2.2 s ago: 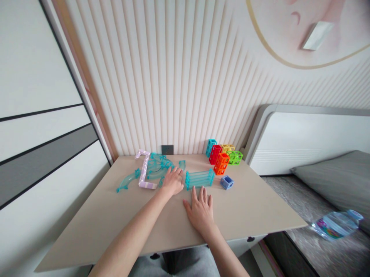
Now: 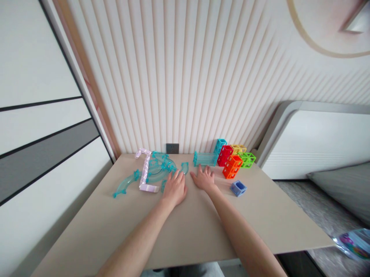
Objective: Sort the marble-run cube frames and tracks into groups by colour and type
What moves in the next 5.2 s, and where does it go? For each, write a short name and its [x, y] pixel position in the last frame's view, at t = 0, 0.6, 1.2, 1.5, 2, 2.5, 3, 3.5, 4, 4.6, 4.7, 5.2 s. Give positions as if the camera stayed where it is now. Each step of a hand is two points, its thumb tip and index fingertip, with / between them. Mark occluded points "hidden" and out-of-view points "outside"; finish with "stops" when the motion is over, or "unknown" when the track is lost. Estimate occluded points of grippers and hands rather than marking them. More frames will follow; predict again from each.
straight teal track stack: [206, 159] [204, 155] [204, 152] [203, 152] stops
curved teal track: hidden hidden hidden hidden hidden hidden hidden hidden hidden [174, 180] [175, 178] [183, 173]
left hand: [184, 185]/[187, 176] [184, 184]/[187, 176] [184, 183]/[187, 175] [184, 183]/[187, 175] [185, 183]/[187, 175] [185, 183]/[187, 175] [184, 183]/[187, 175] [183, 184]/[187, 181] [171, 183]/[177, 178] [172, 187]/[177, 181] [172, 187]/[177, 180] [173, 181]/[170, 167]
right hand: [192, 172]/[201, 164] [192, 166]/[201, 160] [191, 164]/[199, 158] unknown

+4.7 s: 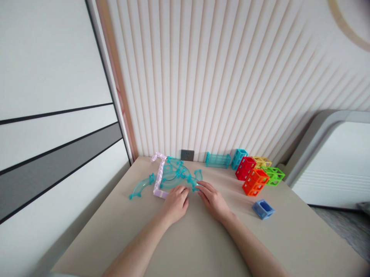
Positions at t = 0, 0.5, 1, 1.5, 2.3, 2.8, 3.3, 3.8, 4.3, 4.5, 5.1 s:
curved teal track: [190, 187] [199, 183] [192, 182] [197, 190] [198, 194] [198, 195] [196, 192] [196, 193] [194, 189] [192, 184] [193, 182]
curved teal track: [198, 176] [198, 176] [198, 176] [204, 179] [201, 180] [211, 183] [198, 187] [196, 190] [194, 186] [192, 182] [193, 180]
left hand: [186, 197]/[192, 190] [188, 190]/[185, 175] [184, 186]/[183, 180] [188, 192]/[189, 185] [191, 195]/[192, 190] [191, 195]/[190, 184] [192, 194]/[186, 178] [191, 194]/[186, 182] [190, 190]/[183, 181] [187, 186]/[180, 179] [189, 187]/[182, 181]
right hand: [199, 192]/[193, 187] [214, 184]/[208, 183] [204, 186]/[200, 177] [198, 193]/[195, 186] [198, 191]/[198, 189] [214, 189]/[209, 178] [205, 197]/[198, 183] [203, 200]/[195, 187] [201, 197]/[198, 182] [200, 193]/[203, 178] [201, 189]/[205, 178]

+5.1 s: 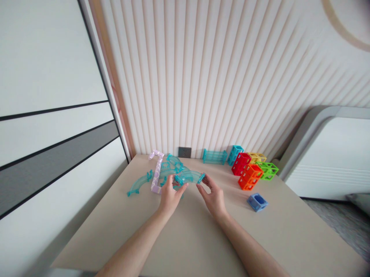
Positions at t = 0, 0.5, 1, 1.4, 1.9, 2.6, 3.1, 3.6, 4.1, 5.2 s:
curved teal track: [190, 178] [200, 185] [202, 194] stops
curved teal track: [190, 176] [200, 184] [202, 191] [202, 194] stops
left hand: [186, 182]/[179, 177] [194, 193]/[189, 189] [194, 200]/[189, 196] [193, 201]/[190, 196] [193, 202]/[188, 197] [192, 200]/[187, 197] [173, 181]/[174, 179] [171, 181]/[172, 182] [169, 177]/[170, 180] [173, 174]/[165, 175]
right hand: [198, 184]/[202, 173] [209, 193]/[211, 182] [213, 199]/[211, 191] [212, 202]/[212, 192] stops

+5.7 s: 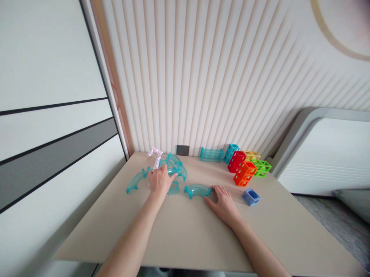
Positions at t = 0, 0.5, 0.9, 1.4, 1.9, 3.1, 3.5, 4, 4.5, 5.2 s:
curved teal track: [176, 169] [177, 169] [175, 165] [177, 168] [180, 169] [177, 168] [178, 165] [185, 172] [202, 182] [199, 186]
left hand: [174, 171]/[165, 169] [175, 172]/[168, 171] [170, 170]/[170, 163] [170, 173]/[177, 168] [177, 174]/[174, 171] [175, 171]/[172, 172] [176, 171]/[174, 165] [183, 175]/[183, 168] [193, 196]/[192, 176] [192, 194]/[192, 181]
right hand: [206, 197]/[208, 190] [206, 197]/[209, 190] [206, 197]/[209, 190] [206, 197]/[209, 190] [206, 197]/[208, 190] [187, 175]/[183, 171] [187, 177]/[184, 171] [194, 180]/[193, 164] [213, 188]/[214, 180] [209, 192]/[210, 184]

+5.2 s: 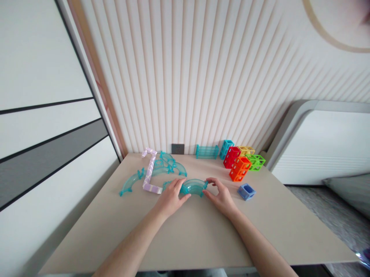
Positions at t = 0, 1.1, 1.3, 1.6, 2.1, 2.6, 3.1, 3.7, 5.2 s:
left hand: [188, 193]/[188, 180] [187, 193]/[185, 178] [188, 192]/[184, 177] [187, 191]/[185, 179] [187, 194]/[184, 174] [187, 195]/[182, 174] [185, 195]/[180, 175] [185, 193]/[180, 186] [186, 192]/[180, 189]
right hand: [204, 190]/[206, 181] [202, 192]/[205, 178] [202, 192]/[205, 178] [202, 191]/[204, 179] [201, 194]/[205, 175] [200, 194]/[205, 189] stops

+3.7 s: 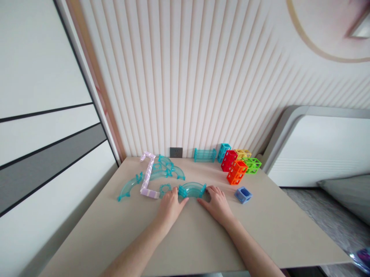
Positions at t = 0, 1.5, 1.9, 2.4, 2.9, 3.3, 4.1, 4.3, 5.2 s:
curved teal track: [192, 192] [192, 192] [192, 192] [193, 192] [197, 188] [204, 180] [210, 169] stops
curved teal track: [192, 190] [192, 191] [192, 190] [193, 190] [197, 187] [204, 179] [210, 167] stops
curved teal track: [192, 187] [192, 187] [192, 187] [193, 187] [197, 184] [204, 176] [210, 166] stops
left hand: [184, 197]/[178, 190] [184, 196]/[178, 193] [184, 196]/[178, 195] [184, 196]/[179, 194] [188, 193]/[183, 189] [197, 184]/[192, 181] [204, 171]/[199, 170] [204, 170]/[199, 169] [167, 188]/[169, 185]

